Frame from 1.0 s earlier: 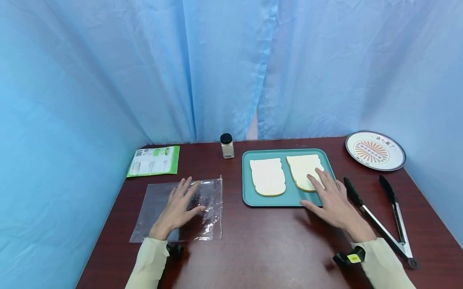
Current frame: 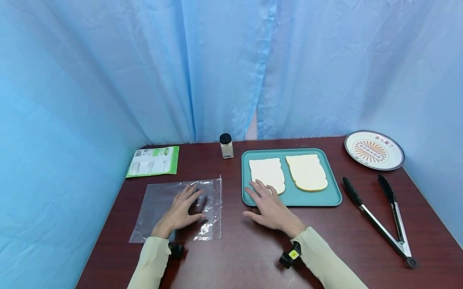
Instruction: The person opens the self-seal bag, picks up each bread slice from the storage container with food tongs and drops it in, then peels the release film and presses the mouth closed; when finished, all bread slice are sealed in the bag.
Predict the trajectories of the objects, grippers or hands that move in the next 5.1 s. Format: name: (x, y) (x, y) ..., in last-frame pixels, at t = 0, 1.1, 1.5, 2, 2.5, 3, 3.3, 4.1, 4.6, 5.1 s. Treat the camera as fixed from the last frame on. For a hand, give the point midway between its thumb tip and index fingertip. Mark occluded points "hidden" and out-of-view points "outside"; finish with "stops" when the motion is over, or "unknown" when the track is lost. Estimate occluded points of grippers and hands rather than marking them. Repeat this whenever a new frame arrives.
right hand: (247, 199) (220, 207) (220, 208) unknown

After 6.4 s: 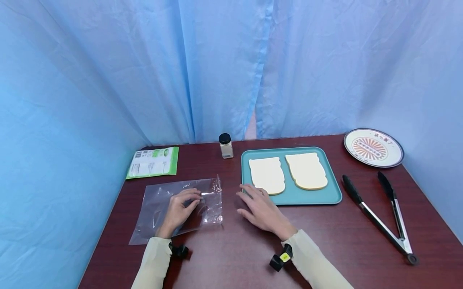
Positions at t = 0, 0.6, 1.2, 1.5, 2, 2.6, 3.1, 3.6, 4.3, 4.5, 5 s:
right hand: (241, 200) (279, 194) (326, 195) (344, 195) (375, 199) (384, 200) (384, 203) (384, 205) stops

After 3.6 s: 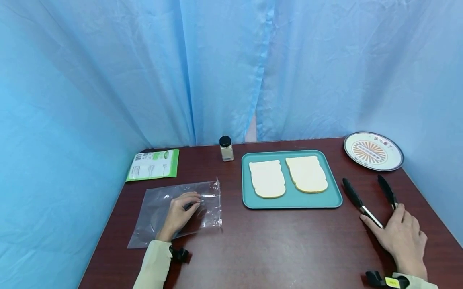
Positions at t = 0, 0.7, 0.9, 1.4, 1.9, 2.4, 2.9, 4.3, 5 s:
black-tipped metal food tongs: (385, 220) (385, 221) (385, 220) (384, 220) (393, 218) (387, 220) (368, 217) (336, 215) (333, 215)
right hand: (384, 209) (384, 211) (385, 210) (384, 211) (392, 209) (385, 209) (368, 207) (333, 205) (329, 206)

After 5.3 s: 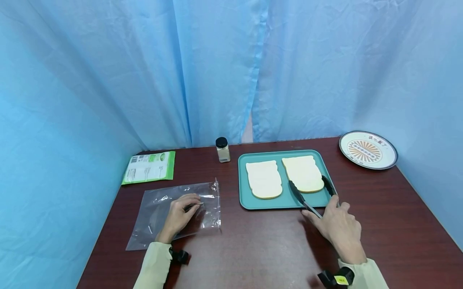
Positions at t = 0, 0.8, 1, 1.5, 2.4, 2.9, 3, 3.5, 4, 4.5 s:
black-tipped metal food tongs: (328, 214) (327, 214) (327, 214) (329, 214) (332, 212) (323, 212) (318, 212) (298, 215) (285, 215) (275, 217)
white bread slice: (303, 173) (303, 173) (303, 174) (304, 173) (300, 169) (283, 174) (277, 176) (254, 188) (240, 199) (232, 204)
right hand: (323, 204) (323, 205) (324, 205) (325, 205) (329, 205) (320, 207) (316, 208) (297, 214) (286, 216) (277, 217)

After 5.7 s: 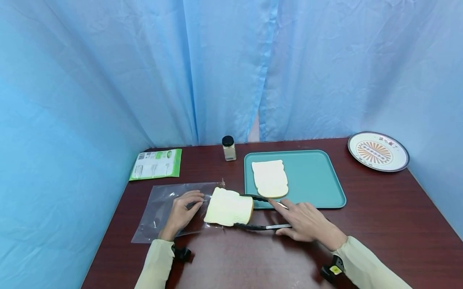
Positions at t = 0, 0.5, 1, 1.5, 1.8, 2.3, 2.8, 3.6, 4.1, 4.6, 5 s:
black-tipped metal food tongs: (273, 215) (270, 212) (263, 211) (257, 210) (253, 210) (250, 210) (250, 210) (247, 210) (242, 209) stops
white bread slice: (229, 208) (225, 208) (220, 207) (214, 208) (210, 208) (207, 209) (208, 210) (204, 210) stops
right hand: (275, 215) (270, 212) (264, 211) (258, 210) (254, 210) (251, 210) (251, 210) (248, 210) (245, 209) stops

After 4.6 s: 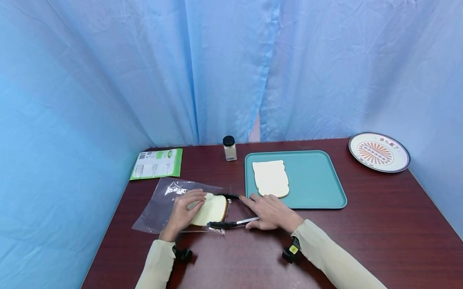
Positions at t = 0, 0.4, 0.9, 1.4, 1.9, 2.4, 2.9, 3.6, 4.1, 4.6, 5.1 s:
black-tipped metal food tongs: (244, 210) (243, 209) (242, 209) (238, 209) (235, 211) (235, 210) (234, 210) (233, 209) (232, 208) stops
white bread slice: (203, 210) (202, 209) (201, 208) (198, 209) (196, 211) (197, 212) (196, 211) (194, 209) stops
right hand: (246, 210) (245, 210) (244, 210) (240, 210) (237, 210) (238, 212) (237, 211) (235, 210) (234, 208) stops

